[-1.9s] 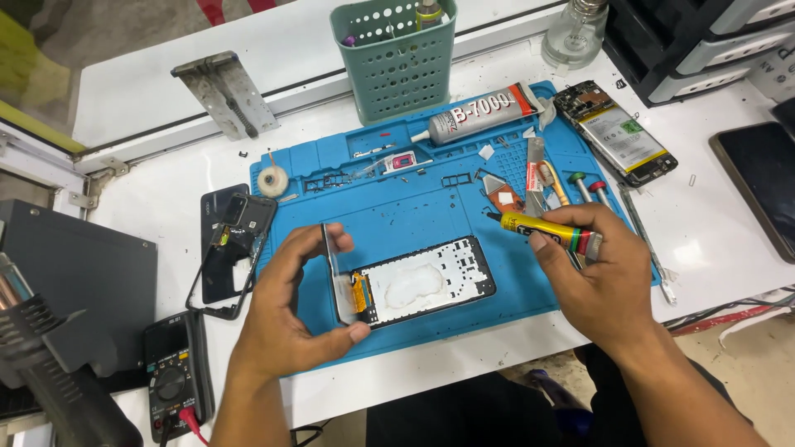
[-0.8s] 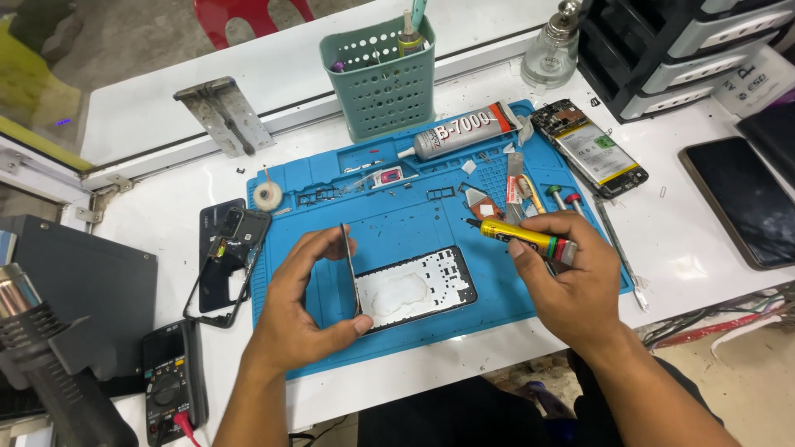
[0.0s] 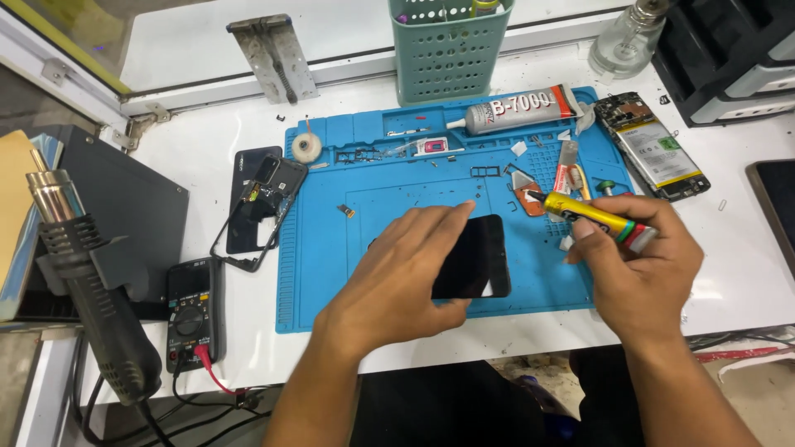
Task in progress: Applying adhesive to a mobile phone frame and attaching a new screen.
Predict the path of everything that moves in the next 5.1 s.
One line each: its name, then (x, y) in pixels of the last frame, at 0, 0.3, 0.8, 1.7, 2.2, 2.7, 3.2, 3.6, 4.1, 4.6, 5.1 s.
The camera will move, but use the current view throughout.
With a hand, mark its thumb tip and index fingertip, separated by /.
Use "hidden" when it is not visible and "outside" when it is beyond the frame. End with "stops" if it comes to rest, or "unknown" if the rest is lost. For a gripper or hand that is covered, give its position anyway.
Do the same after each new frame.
small yellow T-7000 glue tube: (596, 220) (577, 192) (393, 243) (368, 257) (364, 258) (363, 254) (362, 260) (363, 257) (361, 249) (364, 238) (367, 233)
left hand: (465, 302)/(470, 207) (472, 301)/(483, 224) (471, 278)/(481, 263) (478, 278)/(486, 278) (480, 278)/(491, 275) (478, 276)/(486, 279) (478, 274)/(493, 264) (479, 274)/(493, 266) (473, 273)/(492, 255) stops
right hand: (582, 220)/(596, 207) (565, 204)/(579, 179) (402, 255)/(390, 244) (374, 264)/(364, 259) (371, 262)/(362, 260) (370, 260)/(360, 257) (370, 264)/(361, 262) (370, 259)/(361, 257) (370, 251)/(357, 248) (371, 239)/(361, 237) (372, 232)/(366, 232)

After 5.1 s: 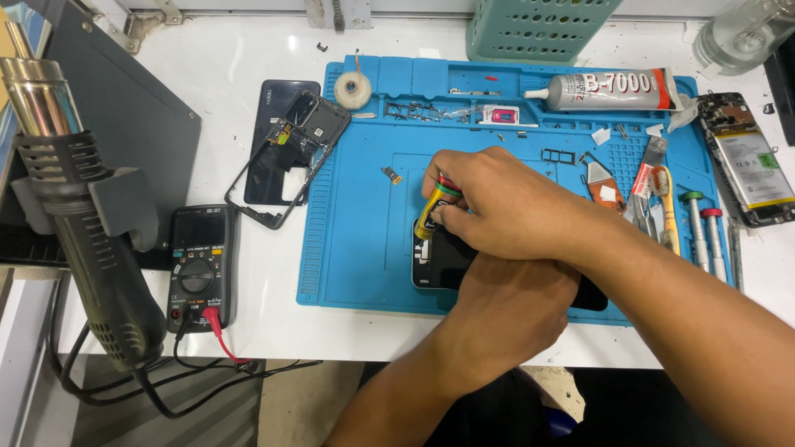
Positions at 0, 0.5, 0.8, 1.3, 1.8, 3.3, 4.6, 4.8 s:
small yellow T-7000 glue tube: (435, 209) (434, 218) (430, 225) (429, 224) (433, 212) (437, 200) stops
right hand: (444, 209)/(432, 207) (445, 221)/(431, 217) (441, 228)/(427, 223) (444, 226)/(425, 223) (444, 214)/(428, 207) (447, 202)/(433, 192) stops

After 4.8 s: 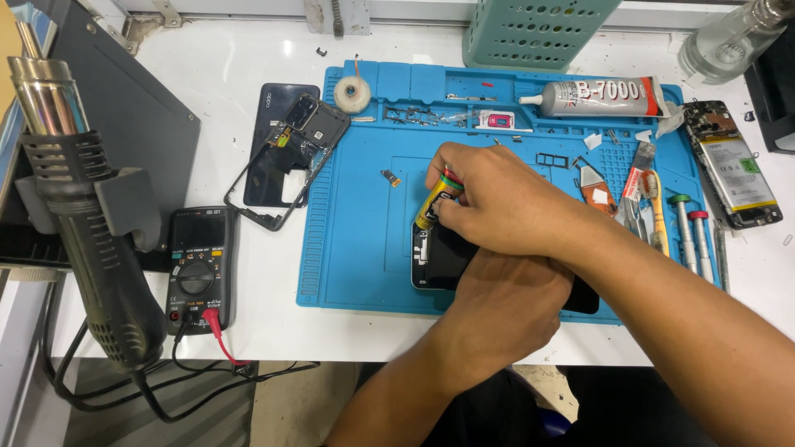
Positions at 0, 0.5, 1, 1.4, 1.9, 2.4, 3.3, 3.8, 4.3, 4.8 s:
small yellow T-7000 glue tube: (436, 200) (440, 193) (440, 191) (444, 189) (454, 175) (670, 180) outside (634, 107) (609, 116) (611, 127)
black phone screen: (512, 266) (511, 264) (510, 265) (511, 266) (510, 266) (518, 264) (534, 267) (533, 269) (530, 267) (533, 262)
left hand: (537, 284)/(562, 259) (536, 281)/(567, 251) (536, 284)/(567, 254) (536, 283)/(565, 257) (536, 286)/(571, 245) (530, 288)/(575, 226) (543, 315)/(584, 229) (545, 318)/(588, 230) (541, 315)/(584, 226) (547, 307)/(587, 221)
right hand: (446, 204)/(432, 194) (448, 194)/(435, 185) (447, 193)/(438, 184) (452, 192)/(443, 183) (457, 181)/(454, 165) (703, 203)/(706, 175) outside (620, 130)/(653, 126) (595, 137)/(633, 123) (612, 240)/(587, 220)

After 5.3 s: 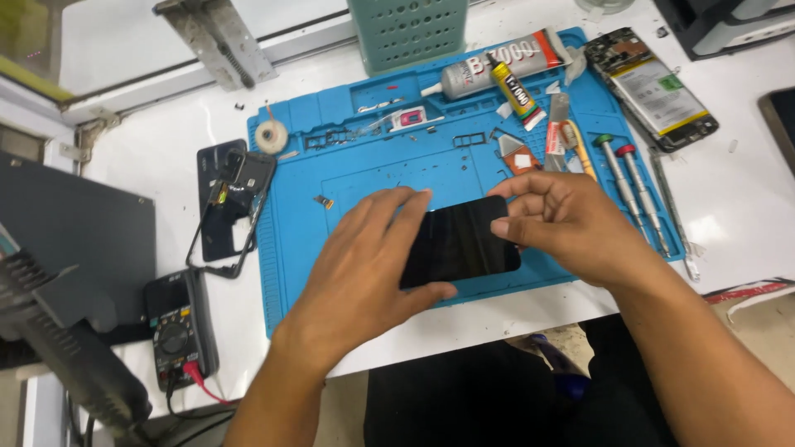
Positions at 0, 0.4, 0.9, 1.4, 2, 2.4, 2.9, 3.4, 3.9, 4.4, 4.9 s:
black phone screen: (437, 247) (436, 243) (425, 249) stops
left hand: (451, 293)/(427, 197) (371, 335)/(331, 268) (378, 337)/(347, 281) (378, 338)/(353, 285) (379, 338)/(353, 285) (382, 332)/(353, 283) (369, 300)/(360, 267) (365, 293)/(360, 269) (367, 292)/(360, 269) (366, 291)/(361, 268) (389, 289)/(378, 225)
right hand: (495, 227)/(490, 200) (495, 221)/(489, 189) (492, 219)/(491, 190) (488, 225)/(488, 194) (487, 222)/(486, 193) (484, 221)/(483, 195) (481, 221)/(480, 197) (479, 222)/(477, 196) (477, 234)/(482, 196) (476, 239)/(483, 207) (474, 244)/(464, 205)

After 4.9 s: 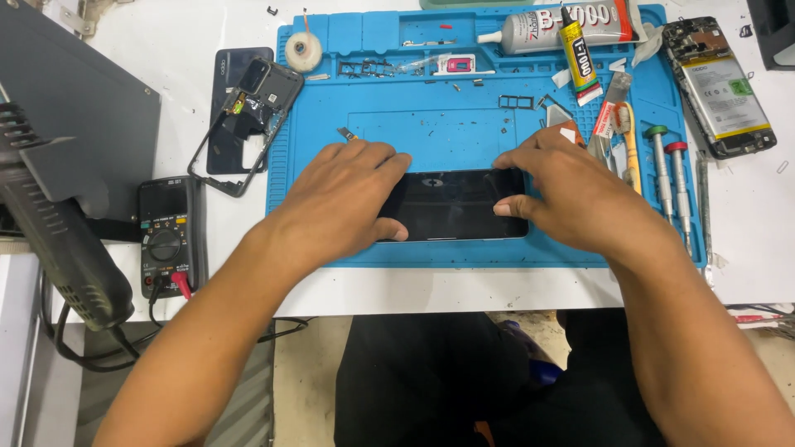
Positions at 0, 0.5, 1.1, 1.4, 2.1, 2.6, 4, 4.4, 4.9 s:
black phone screen: (447, 206) (454, 209) (522, 172) (607, 149) (593, 171) (608, 203) (604, 220) (606, 227) (611, 236)
phone body frame: (447, 207) (454, 209) (522, 172) (609, 149) (594, 172) (608, 203) (603, 219) (605, 227) (607, 236)
left hand: (402, 237)/(404, 168) (405, 244)/(404, 183) (487, 144)/(452, 51) (587, 80)/(596, 69) (582, 112)/(590, 90) (622, 164)/(616, 162) (632, 153)/(565, 202) (594, 143)/(564, 205) (591, 153)/(619, 195)
right hand: (501, 208)/(497, 167) (503, 215)/(519, 183) (553, 240)/(547, 206) (605, 239)/(603, 211) (585, 242)/(592, 234) (597, 230)/(591, 200) (601, 232)/(567, 205) (606, 234)/(586, 241) (615, 244)/(604, 259)

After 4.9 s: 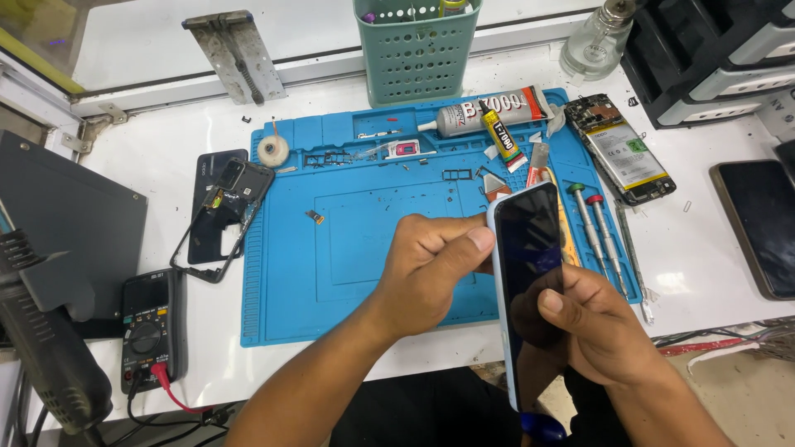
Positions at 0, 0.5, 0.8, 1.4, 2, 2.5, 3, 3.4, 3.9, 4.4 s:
left hand: (487, 234)/(519, 262) (493, 251)/(479, 288) (504, 268)/(475, 298) (491, 246)/(479, 280) (504, 233)/(529, 228) (505, 235)/(526, 234) (505, 232)/(528, 227) (513, 232)/(534, 232) (507, 236)/(484, 270) (507, 238)/(491, 272)
right hand: (546, 297)/(543, 310) (542, 305)/(536, 308) (536, 308)/(512, 278) (531, 319)/(523, 299) (545, 318)/(554, 327) (540, 318)/(569, 343) (556, 317)/(552, 320) (557, 318)/(548, 328) (545, 319)/(576, 347) (541, 316)/(563, 346)

